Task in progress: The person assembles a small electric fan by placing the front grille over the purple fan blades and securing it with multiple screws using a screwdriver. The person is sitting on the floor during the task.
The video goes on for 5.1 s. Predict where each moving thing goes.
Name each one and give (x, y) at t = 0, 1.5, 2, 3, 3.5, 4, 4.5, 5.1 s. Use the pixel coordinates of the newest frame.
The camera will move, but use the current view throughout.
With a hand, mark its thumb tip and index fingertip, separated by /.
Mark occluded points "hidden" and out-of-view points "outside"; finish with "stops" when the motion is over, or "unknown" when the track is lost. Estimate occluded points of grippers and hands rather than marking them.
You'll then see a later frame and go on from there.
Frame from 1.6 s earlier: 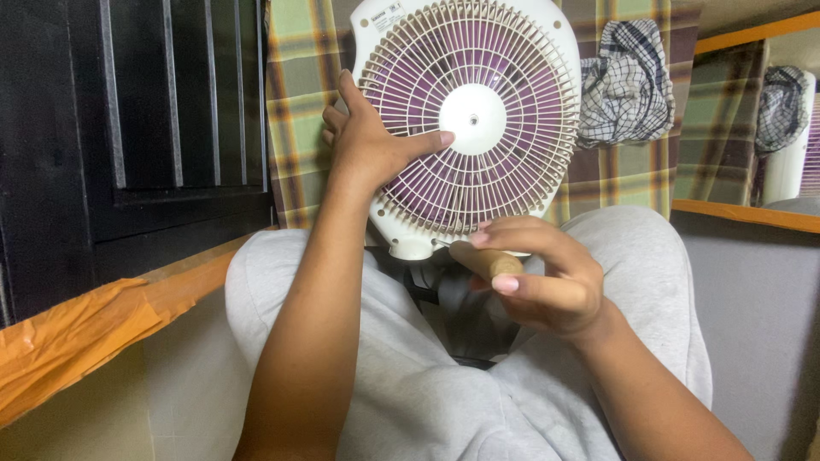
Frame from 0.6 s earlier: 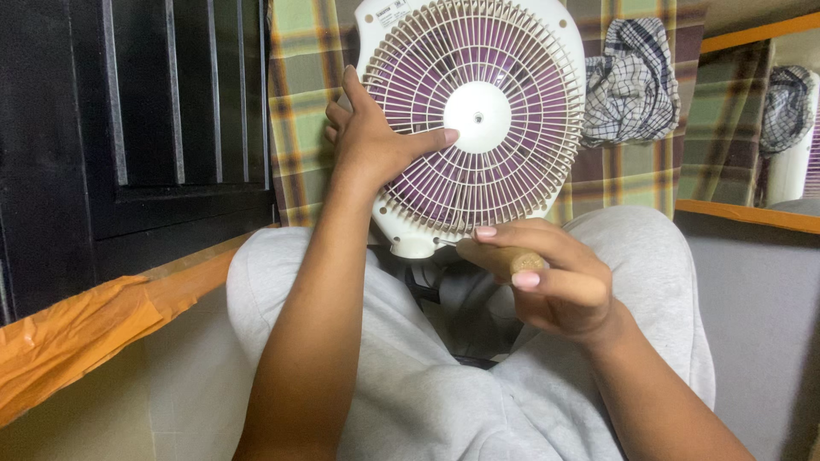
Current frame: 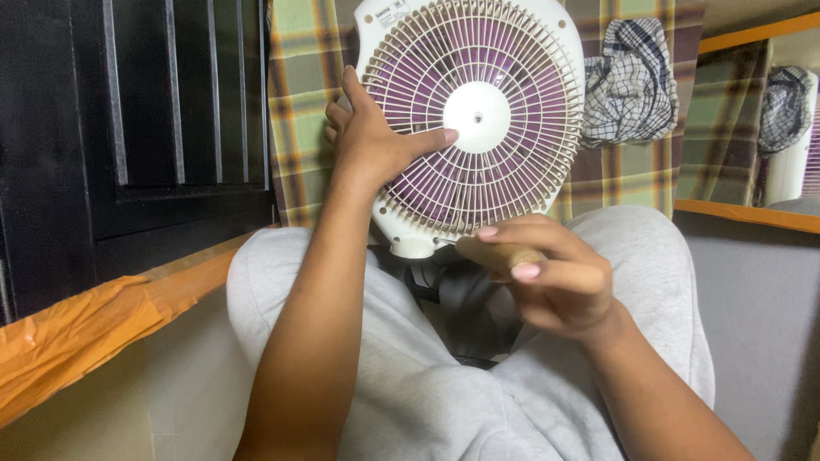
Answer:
wooden-handled screwdriver: (487, 254) (495, 239) (490, 278) (475, 296) (484, 291) (488, 273) (486, 266) (476, 262)
right hand: (499, 266)/(523, 264) (517, 253)/(541, 240) (501, 313)/(507, 298) (477, 352)/(498, 339) (491, 339)/(514, 326) (499, 310)/(516, 302) (494, 283)/(527, 288) (475, 298)/(501, 281)

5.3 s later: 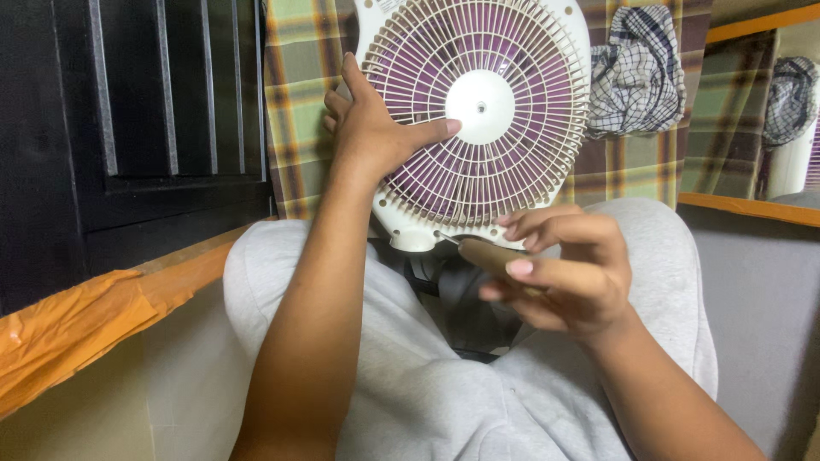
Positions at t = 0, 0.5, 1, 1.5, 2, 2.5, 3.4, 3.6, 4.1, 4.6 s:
wooden-handled screwdriver: (486, 255) (497, 263) (476, 248) (469, 252) (479, 257) (462, 239) (460, 259) (470, 264) (474, 259) (473, 255)
left hand: (457, 134)/(342, 55) (456, 133)/(342, 54) (456, 133)/(342, 54) (455, 131)/(339, 51) (455, 131)/(340, 48) (453, 128)/(337, 47) (449, 126)/(332, 45) (449, 128)/(333, 44) (448, 128)/(334, 43) (442, 128)/(336, 31)
right hand: (480, 295)/(517, 264) (492, 309)/(551, 272) (505, 284)/(499, 261) (488, 286)/(489, 271) (482, 291)/(478, 275) (479, 252)/(466, 231) (458, 287)/(457, 241) (445, 279)/(494, 255) (488, 292)/(456, 244) (443, 269)/(506, 246)

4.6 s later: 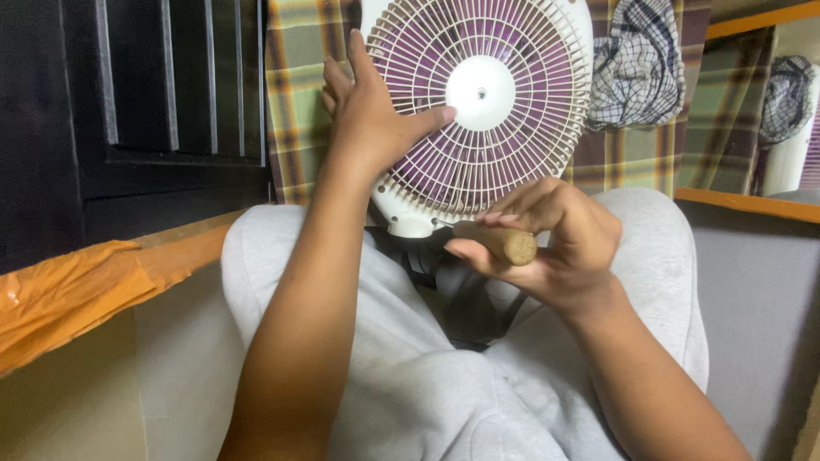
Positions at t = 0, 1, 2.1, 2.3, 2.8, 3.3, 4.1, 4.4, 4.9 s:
wooden-handled screwdriver: (484, 236) (481, 252) (463, 249) (461, 246) (469, 237) (468, 243) (476, 238) (472, 239) (511, 264)
small white fan with purple blades: (479, 95) (507, 178) stops
left hand: (450, 122)/(348, 30) (481, 269)/(475, 231) (474, 244)/(450, 205) (473, 240)/(444, 197) (461, 246)/(453, 230) (454, 249)/(458, 227) (469, 249)/(460, 219) (467, 245)/(462, 226) (455, 238)/(450, 196)
right hand: (455, 250)/(517, 226) (489, 272)/(500, 250) (467, 265)/(493, 236) (477, 275)/(477, 241) (459, 247)/(501, 227) (480, 259)/(488, 231) (474, 266)/(477, 236) (463, 257)/(497, 244) (500, 260)/(526, 243)

